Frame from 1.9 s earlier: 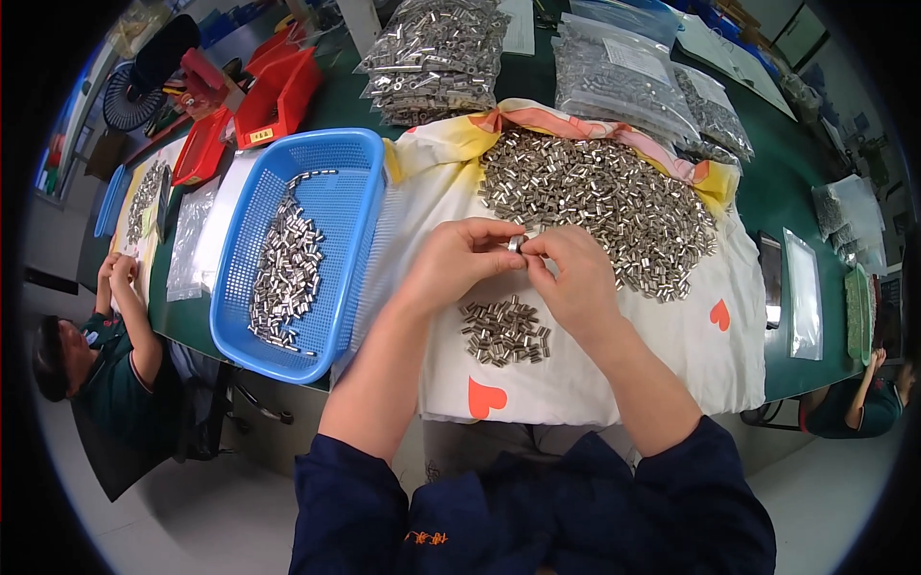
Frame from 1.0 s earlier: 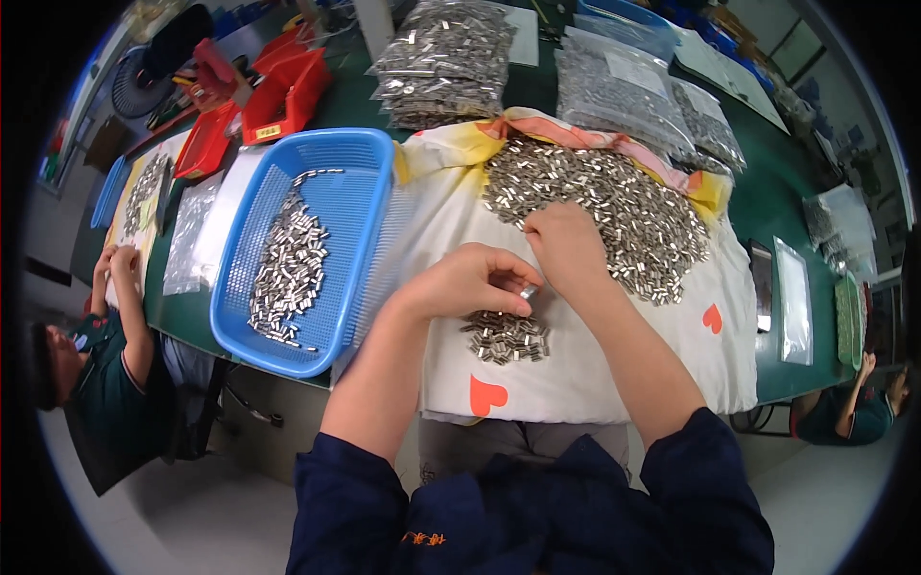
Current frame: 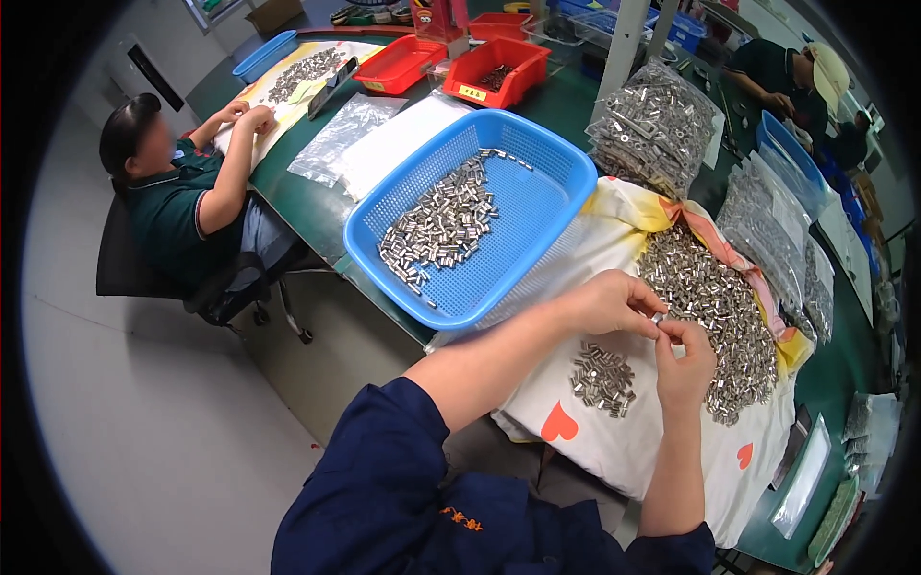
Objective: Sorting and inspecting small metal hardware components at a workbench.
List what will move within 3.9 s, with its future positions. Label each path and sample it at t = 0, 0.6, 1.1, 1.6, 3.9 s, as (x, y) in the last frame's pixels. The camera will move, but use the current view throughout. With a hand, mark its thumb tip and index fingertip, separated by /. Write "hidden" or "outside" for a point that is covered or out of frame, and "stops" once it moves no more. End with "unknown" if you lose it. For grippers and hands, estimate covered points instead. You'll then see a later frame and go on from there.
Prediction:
round steel ring gauge: (658, 319) (638, 357) (643, 334) (648, 316) (656, 317)
left hand: (655, 335)/(661, 312) (631, 370)/(645, 354) (639, 348)/(651, 331) (645, 326)/(655, 308) (654, 332)/(659, 310)

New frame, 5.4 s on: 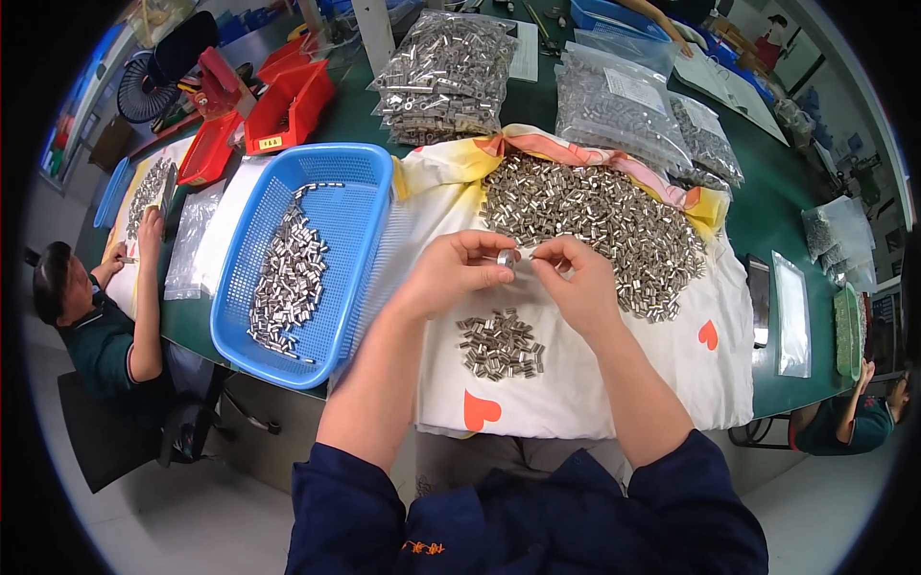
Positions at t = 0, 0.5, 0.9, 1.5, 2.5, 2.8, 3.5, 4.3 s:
round steel ring gauge: (508, 259) (516, 260) (517, 278) (514, 300) (515, 291) (510, 266) (501, 267) (532, 312)
small metal sleeve: (528, 257) (520, 264) (524, 277) hidden hidden hidden hidden hidden
small metal sleeve: hidden hidden hidden hidden (531, 246) (520, 267) (507, 271) hidden
left hand: (508, 275)/(513, 248) (517, 274)/(520, 250) (517, 299)/(526, 272) (514, 314)/(523, 290) (512, 310)/(523, 284) (507, 280)/(513, 252) (506, 283)/(510, 255) (524, 328)/(535, 302)
right hand: (538, 266)/(536, 260) (527, 273)/(528, 266) (527, 284)/(535, 276) (457, 443)/(423, 436) (538, 249)/(540, 244) (530, 270)/(529, 262) (520, 284)/(518, 274) (544, 246)/(543, 242)

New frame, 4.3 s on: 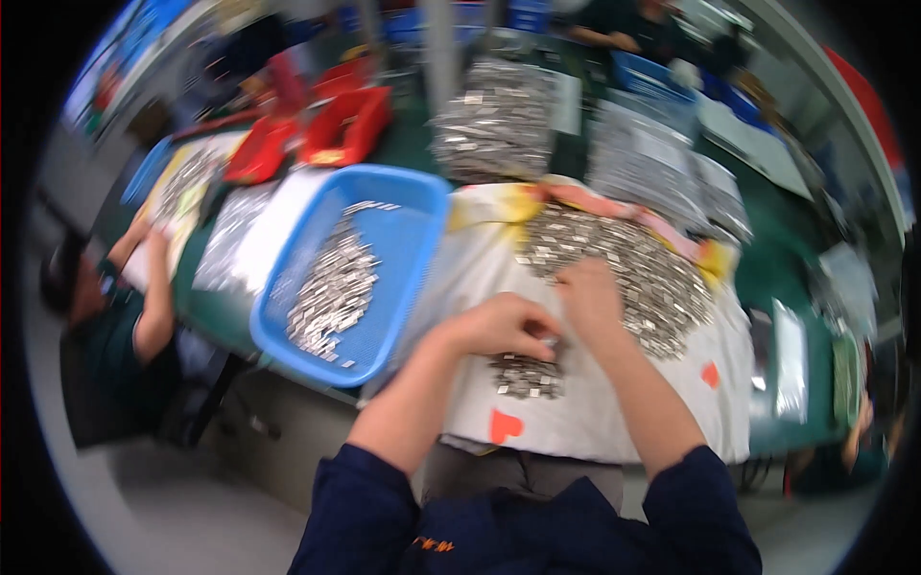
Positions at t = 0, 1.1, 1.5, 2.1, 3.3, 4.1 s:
round steel ring gauge: (551, 345) (556, 294) (539, 310) (525, 291) (542, 283) (536, 304)
left hand: (543, 359)/(554, 336) (557, 314)/(557, 289) (542, 327)/(545, 301) (529, 311)/(536, 285) (539, 294)/(543, 272) (538, 318)/(542, 293)
right hand: (564, 286)/(563, 284) (565, 303)/(565, 296) (554, 316)/(552, 307) (554, 306)/(542, 295) (556, 294)/(560, 291) (550, 313)/(551, 308)

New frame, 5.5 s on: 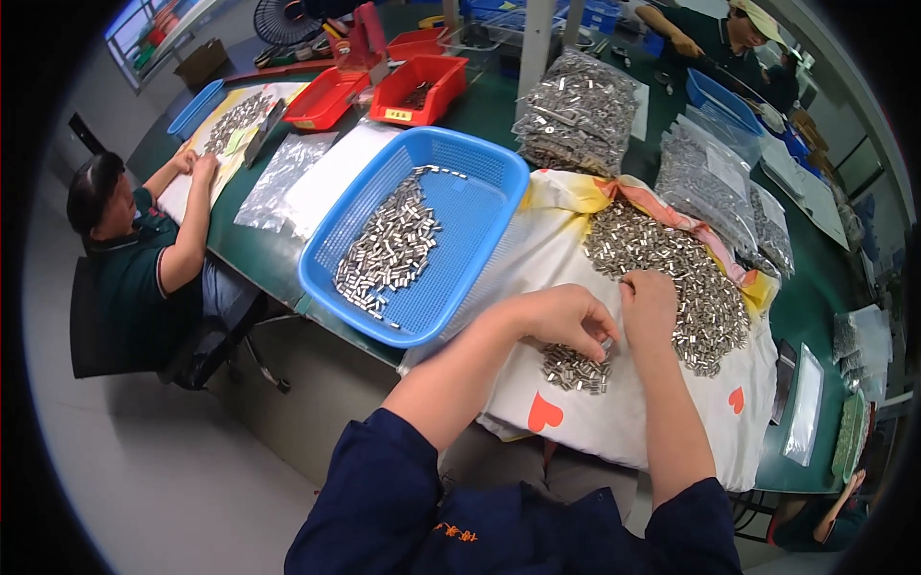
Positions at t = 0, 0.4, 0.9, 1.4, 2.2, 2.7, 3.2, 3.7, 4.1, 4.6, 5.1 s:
round steel ring gauge: (607, 345) (610, 303) (615, 292) (626, 298) (599, 320) (589, 299) (590, 306) (594, 333) (597, 309) (600, 302) (599, 315)
small metal sleeve: (620, 280) (632, 294) (620, 295) (631, 302) hidden hidden hidden hidden hidden hidden hidden
small metal sleeve: hidden hidden hidden hidden (614, 292) (595, 303) (597, 311) hidden hidden hidden hidden
small metal sleeve: hidden hidden hidden hidden hidden hidden hidden (624, 295) (622, 302) (604, 305) (603, 318)
left hand: (597, 359)/(611, 340) (607, 326)/(617, 303) (610, 308)/(617, 284) (616, 315)/(623, 291) (593, 341)/(608, 320) (588, 309)/(597, 286) (587, 319)/(596, 297) (589, 348)/(601, 325) (592, 325)/(604, 303) (597, 314)/(604, 292) (596, 326)/(604, 305)
right hand: (624, 287)/(628, 282) (638, 295)/(642, 286) (622, 302)/(624, 295) (628, 311)/(629, 302) (619, 299)/(620, 294) (600, 313)/(599, 304) (603, 318)/(605, 312) (631, 302)/(634, 302) (626, 309)/(628, 306) (608, 315)/(610, 307) (610, 323)/(613, 314)

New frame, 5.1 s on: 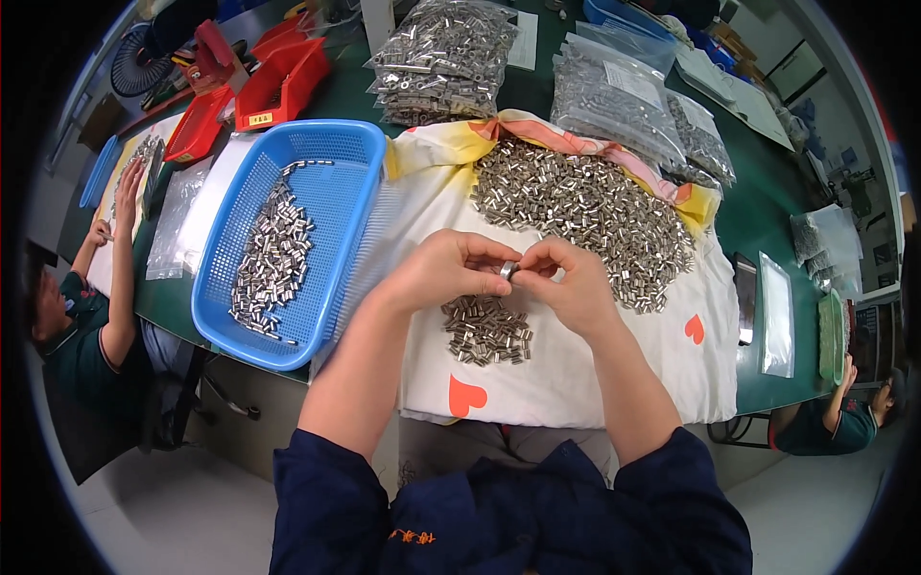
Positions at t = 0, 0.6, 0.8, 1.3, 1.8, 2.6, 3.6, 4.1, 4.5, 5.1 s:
round steel ring gauge: (508, 270) (515, 291) (516, 283) (508, 249) (510, 258) (514, 280) (507, 258) (516, 293) (512, 278) (498, 250)
small metal sleeve: hidden (534, 246) (535, 250) (514, 252) (517, 261) hidden hidden hidden hidden hidden
left hand: (506, 284)/(513, 256) (508, 312)/(522, 285) (511, 303)/(524, 275) (506, 268)/(513, 236) (508, 273)/(515, 246) (509, 301)/(521, 273) (509, 273)/(516, 246) (513, 313)/(523, 284) (508, 298)/(521, 271) (497, 265)/(504, 235)
right hand: (524, 276)/(526, 265) (538, 250)/(538, 245) (542, 253)/(539, 245) (522, 261)/(520, 251) (527, 269)/(526, 264) (528, 244)/(527, 234) (523, 266)/(529, 257) (522, 245)/(513, 227) (527, 247)/(524, 241) (520, 256)/(517, 250)

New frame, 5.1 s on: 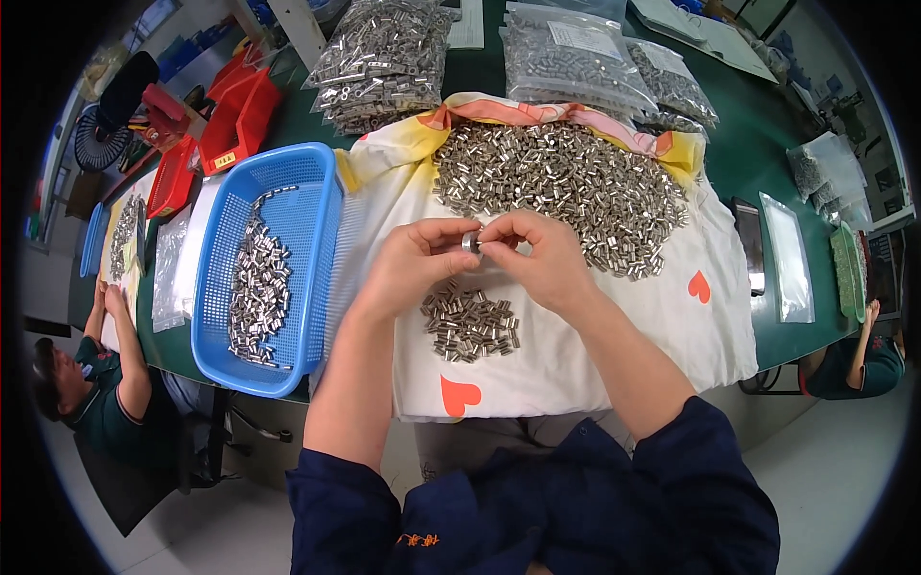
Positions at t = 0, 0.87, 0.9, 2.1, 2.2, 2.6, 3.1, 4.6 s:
round steel ring gauge: (471, 241) (467, 281) (468, 280) (452, 232) (449, 239) (440, 240) (436, 256) (436, 256)
handful of small metal sleeves: (469, 322) (469, 322) (469, 322) (458, 341) (457, 342) (453, 342) (454, 341) hidden
left hand: (471, 257)/(475, 224) (460, 297)/(476, 262) (459, 296)/(475, 260) (470, 244)/(467, 220) (463, 252)/(460, 228) (454, 246)/(449, 223) (427, 299)/(416, 272) (465, 425)/(467, 418)
right hand: (491, 244)/(489, 238) (499, 230)/(494, 229) (500, 227)/(494, 228) (471, 363)/(460, 336) (470, 364)/(459, 339) (465, 363)/(463, 346) (456, 340)/(465, 326) (516, 279)/(510, 255)

